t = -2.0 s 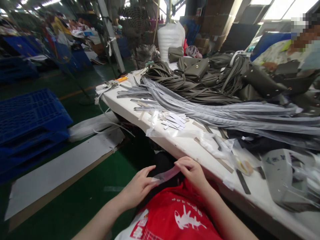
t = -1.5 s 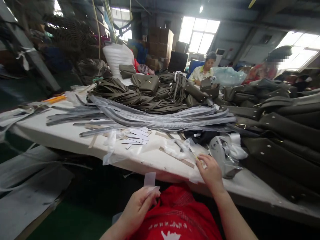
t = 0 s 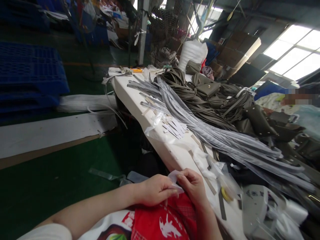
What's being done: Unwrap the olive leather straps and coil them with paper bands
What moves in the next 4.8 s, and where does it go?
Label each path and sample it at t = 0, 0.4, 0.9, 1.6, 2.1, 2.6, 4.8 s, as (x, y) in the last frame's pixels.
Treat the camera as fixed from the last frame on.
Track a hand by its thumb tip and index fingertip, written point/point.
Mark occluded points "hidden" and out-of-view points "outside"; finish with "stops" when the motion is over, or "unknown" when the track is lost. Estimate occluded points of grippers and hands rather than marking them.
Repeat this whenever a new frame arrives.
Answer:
clear plastic sleeve: (175, 180) (175, 184) (170, 173) (188, 152) (177, 142) (177, 140) (171, 151)
left hand: (179, 192)/(178, 205) (179, 198)/(180, 210) (176, 183)/(170, 195) (189, 153)/(185, 160) (175, 144)/(176, 146) (176, 143)/(175, 145) (184, 142)/(181, 150)
right hand: (178, 175)/(178, 181) (174, 178)/(180, 185) (174, 181)/(176, 187) (192, 148)/(194, 153) (200, 114)/(200, 109) (198, 115)/(198, 113) outside

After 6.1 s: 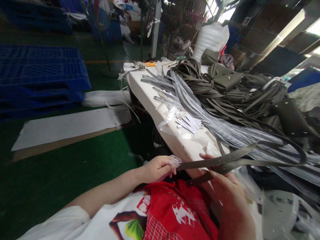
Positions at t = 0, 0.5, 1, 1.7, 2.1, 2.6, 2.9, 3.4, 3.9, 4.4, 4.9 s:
clear plastic sleeve: (174, 161) (174, 160) (178, 170) (183, 167) (179, 162) (180, 167) (180, 169) (182, 170) (180, 163) (182, 164) (182, 173)
pair of olive leather straps: (240, 157) (238, 160) (233, 156) (238, 154) (240, 152) (238, 152) (237, 151) (239, 152) (237, 152) (233, 148) (229, 151)
left hand: (177, 167)/(175, 178) (176, 164)/(174, 175) (178, 174)/(179, 184) (185, 170)/(184, 179) (181, 166)/(179, 173) (183, 173)/(177, 178) (183, 177)/(181, 180) (184, 177)/(180, 181) (183, 160)/(178, 172) (184, 162)/(181, 171) (187, 166)/(185, 178)
right hand: (211, 170)/(206, 156) (211, 165)/(207, 158) (204, 163)/(199, 158) (194, 160)/(189, 158) (241, 166)/(216, 161) (260, 175)/(226, 162) (254, 172)/(222, 161) (243, 166)/(216, 161) (186, 161)/(183, 152) (188, 164)/(188, 169) (201, 160)/(196, 164)

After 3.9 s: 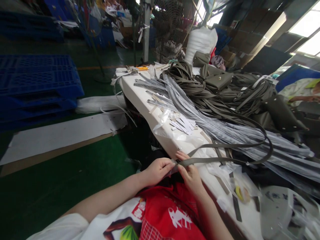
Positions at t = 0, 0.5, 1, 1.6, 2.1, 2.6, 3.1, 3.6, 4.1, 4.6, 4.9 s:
clear plastic sleeve: (174, 167) (175, 167) (175, 176) (170, 167) (180, 160) (181, 159) (181, 161) (184, 159) (200, 155) (232, 153) (255, 154)
pair of olive leather straps: (227, 151) (223, 148) (220, 151) (221, 155) (212, 149) (210, 147) (211, 146) (214, 147) (223, 147) (259, 147) (310, 145)
left hand: (176, 163)/(172, 175) (177, 165)/(174, 175) (180, 169)/(179, 181) (173, 161)/(171, 170) (182, 156)/(176, 164) (184, 153)/(178, 164) (183, 156)/(181, 164) (187, 154)/(181, 164) (205, 148)/(199, 161) (238, 145)/(225, 161) (264, 144)/(244, 161)
right hand: (179, 164)/(176, 155) (181, 166)/(182, 172) (194, 162)/(189, 166) (240, 143)/(229, 146) (217, 141)/(207, 144) (202, 143)/(191, 152) (206, 145)/(184, 146) (204, 145)/(185, 145) (236, 134)/(210, 136) (282, 133)/(244, 135) outside

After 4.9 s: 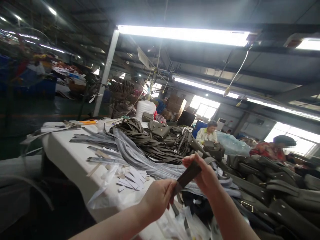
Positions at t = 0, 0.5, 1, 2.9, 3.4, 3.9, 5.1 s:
clear plastic sleeve: (175, 191) (181, 167) (181, 160) (144, 188) (177, 188) (166, 165) hidden
pair of olive leather straps: (189, 174) (206, 146) (201, 142) (143, 185) (174, 187) (166, 165) hidden
bunch of clear plastic sleeves: (173, 219) (173, 219) (173, 219) (173, 219) (173, 219) (173, 219) (159, 213)
left hand: (176, 181)/(173, 200) (182, 159)/(178, 176) (181, 151)/(177, 170) (123, 108)/(131, 117) (84, 117)/(89, 123) (126, 135)/(119, 130) (140, 193)/(144, 189)
right hand: (194, 155)/(188, 161) (196, 142)/(193, 152) (187, 140)/(173, 144) (182, 191)/(172, 191) unknown

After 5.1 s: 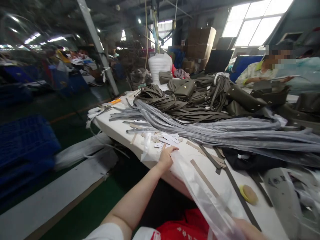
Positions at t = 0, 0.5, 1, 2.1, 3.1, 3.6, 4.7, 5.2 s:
bunch of clear plastic sleeves: (198, 190) (153, 223) outside (182, 233) (189, 224) hidden hidden hidden
clear plastic sleeve: hidden hidden hidden hidden hidden (196, 198) (175, 208) (196, 193)
left hand: (175, 154)/(178, 150) (132, 207)/(134, 209) unknown

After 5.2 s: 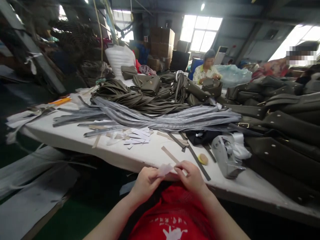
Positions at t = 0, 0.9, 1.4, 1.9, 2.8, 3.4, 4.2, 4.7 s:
clear plastic sleeve: (166, 170) (154, 175) (152, 174) (148, 181) (157, 174) (147, 142) stops
olive leather strap: hidden hidden hidden hidden hidden hidden (175, 108) (183, 91)
left hand: (163, 178)/(164, 182) (160, 188)/(158, 172) (154, 182)/(154, 181) unknown
right hand: (178, 168)/(176, 170) (160, 175)/(162, 179) (156, 173)/(162, 176) (148, 182)/(155, 184) (154, 168)/(160, 171) (169, 116)/(169, 115) (179, 106)/(178, 106) (190, 100)/(194, 99)

